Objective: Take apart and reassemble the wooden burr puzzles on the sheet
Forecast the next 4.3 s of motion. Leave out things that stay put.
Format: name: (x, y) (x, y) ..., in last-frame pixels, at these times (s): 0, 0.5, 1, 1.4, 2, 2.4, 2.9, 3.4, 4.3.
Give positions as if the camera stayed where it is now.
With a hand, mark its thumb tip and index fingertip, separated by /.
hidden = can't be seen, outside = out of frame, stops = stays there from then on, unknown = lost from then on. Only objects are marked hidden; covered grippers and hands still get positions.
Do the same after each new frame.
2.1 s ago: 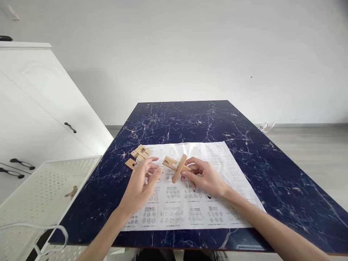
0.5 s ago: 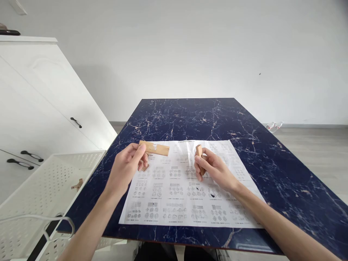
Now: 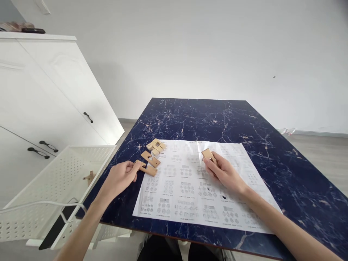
flat wooden plate with closed slot: (209, 159) (194, 184) (144, 185) (143, 175) (148, 173) stops
left hand: (145, 161)/(137, 176) (151, 174)/(149, 175) (139, 176)/(134, 189) (135, 166)/(130, 171) (147, 175)/(143, 180) (163, 154)/(153, 142) (164, 149)/(155, 138) (161, 140)/(154, 134) (133, 176)/(121, 185)
right hand: (204, 158)/(211, 168) (192, 182)/(195, 198) (179, 207)/(179, 213) (223, 202)/(216, 205) (244, 196)/(237, 193) (243, 199)/(238, 196) (243, 197)/(238, 197) (242, 196)/(237, 194) (246, 195)/(250, 214)

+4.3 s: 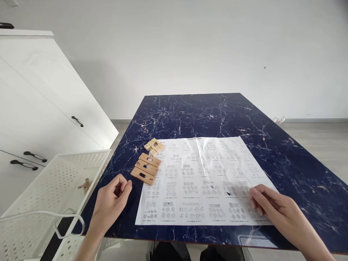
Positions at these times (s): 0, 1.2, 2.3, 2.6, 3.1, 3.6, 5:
notched light wooden bar: (158, 143) (158, 143) (158, 143) (158, 143) (159, 141) (160, 141) (224, 173)
notched light wooden bar: (151, 149) (151, 149) (151, 149) (151, 149) (152, 146) (154, 144) (212, 172)
light wooden key bar marked 2: (154, 146) (154, 146) (154, 146) (154, 146) (155, 143) (157, 143) (220, 173)
left hand: (132, 183)/(119, 194) (136, 182)/(127, 193) (152, 156)/(142, 150) (156, 153)/(145, 139) (162, 147)/(151, 136) (166, 146)/(155, 140) (225, 193)/(212, 164)
right hand: (250, 190)/(255, 209) (255, 188)/(268, 215) (254, 186)/(265, 214) (254, 186)/(265, 213) (254, 185)/(264, 212) (253, 185)/(264, 212) (246, 184)/(254, 204)

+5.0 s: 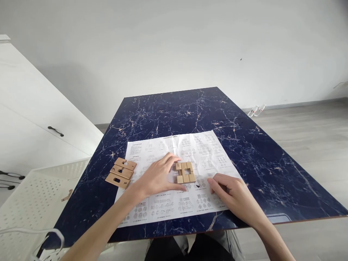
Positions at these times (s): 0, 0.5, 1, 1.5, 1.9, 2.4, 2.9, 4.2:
notched light wooden bar: (191, 172) (191, 172) (181, 156) (174, 159) (159, 147) (156, 149) (166, 152) (172, 161)
notched light wooden bar: (179, 173) (174, 170) (173, 167) (171, 166) (171, 166) (171, 164) (180, 151) (169, 155)
left hand: (190, 191)/(184, 163) (183, 184)/(181, 162) (182, 177)/(178, 158) (172, 156)/(177, 158) (158, 145)/(158, 156) (160, 145)/(167, 145) (170, 155)/(176, 151) (173, 159)/(175, 152)
right hand: (208, 180)/(216, 197) (195, 181)/(192, 178) (189, 159)/(184, 157) (182, 161)/(175, 159) (176, 164)/(170, 153) (174, 162)/(172, 160) (181, 149)/(179, 144) (176, 158)/(182, 158)

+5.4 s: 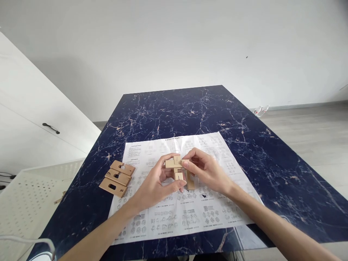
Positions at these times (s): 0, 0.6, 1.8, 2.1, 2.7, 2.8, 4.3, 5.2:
notched light wooden bar: (178, 173) (179, 176) (167, 160) (167, 160) (173, 165) (173, 166) (180, 171) (183, 175)
notched light wooden bar: (176, 164) (176, 166) (164, 154) (164, 154) (169, 156) (171, 156) (178, 162) (181, 170)
light wooden key bar marked 2: (190, 181) (190, 181) (188, 175) (187, 167) (188, 170) (189, 170) (185, 170) (185, 178)
left hand: (186, 182)/(181, 158) (187, 185)/(182, 160) (177, 165)/(170, 148) (178, 165)/(170, 148) (182, 171)/(172, 148) (183, 172)/(173, 149) (191, 182)/(182, 154) (193, 188)/(188, 162)
right hand: (181, 162)/(185, 165) (181, 163)/(185, 167) (185, 182)/(181, 167) (187, 168)/(189, 168) (185, 164)/(175, 166) (186, 168)/(174, 164) (186, 168)/(196, 181) (182, 178)/(184, 188)

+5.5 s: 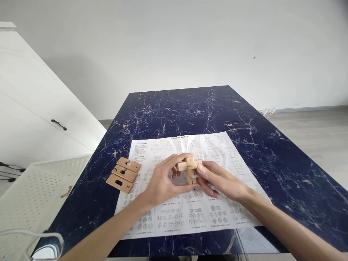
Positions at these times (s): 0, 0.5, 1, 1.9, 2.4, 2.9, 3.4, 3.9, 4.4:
flat wooden plate with closed slot: (119, 183) (119, 183) (119, 183) (119, 183) (119, 183) (118, 187) (125, 184) (125, 176) (125, 176)
notched light wooden bar: (190, 173) (187, 172) (187, 175) (196, 150) (225, 130) (229, 134) stops
notched light wooden bar: (188, 165) (185, 160) (183, 167) (194, 146) (225, 130) (229, 135) stops
light wooden key bar marked 2: (195, 170) (187, 163) (189, 168) (197, 145) (224, 128) (230, 136) stops
left hand: (200, 186)/(193, 157) (198, 183)/(191, 154) (196, 184)/(191, 155) (191, 170)/(182, 143) (177, 170)/(178, 161) (133, 186)/(112, 166) (141, 176)/(122, 158) (140, 170)/(124, 156) (138, 171)/(123, 158)
right hand: (194, 165)/(190, 181) (194, 163)/(193, 162) (193, 161)/(193, 171) (205, 143)/(205, 152) (226, 132)/(225, 134) (229, 133)/(229, 138) (204, 151)/(217, 156) (200, 154)/(210, 159) (199, 155)/(209, 159)

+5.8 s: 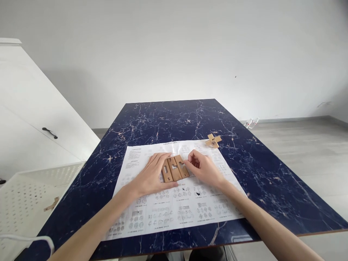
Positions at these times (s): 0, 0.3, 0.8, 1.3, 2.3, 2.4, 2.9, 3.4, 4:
flat wooden plate with closed slot: (166, 172) (165, 170) (164, 169) (163, 169) (164, 159) (165, 161) (169, 161) (173, 165) (171, 162)
flat wooden plate with side notch: (182, 167) (181, 165) (183, 167) (182, 167) (188, 156) (185, 157) (180, 166) stops
left hand: (180, 186)/(174, 155) (177, 183)/(172, 155) (175, 182)/(171, 154) (175, 183)/(170, 153) (172, 171)/(165, 146) (173, 173)/(166, 146) (176, 175)/(168, 147) (178, 183)/(173, 150) (175, 175)/(171, 150)
right hand: (184, 162)/(191, 165) (180, 171)/(179, 160) (180, 181)/(177, 158) (179, 180)/(178, 156) (186, 160)/(180, 150) (185, 160)/(179, 156) (181, 162)/(187, 174) (182, 164)/(188, 177) (182, 160)/(183, 172)

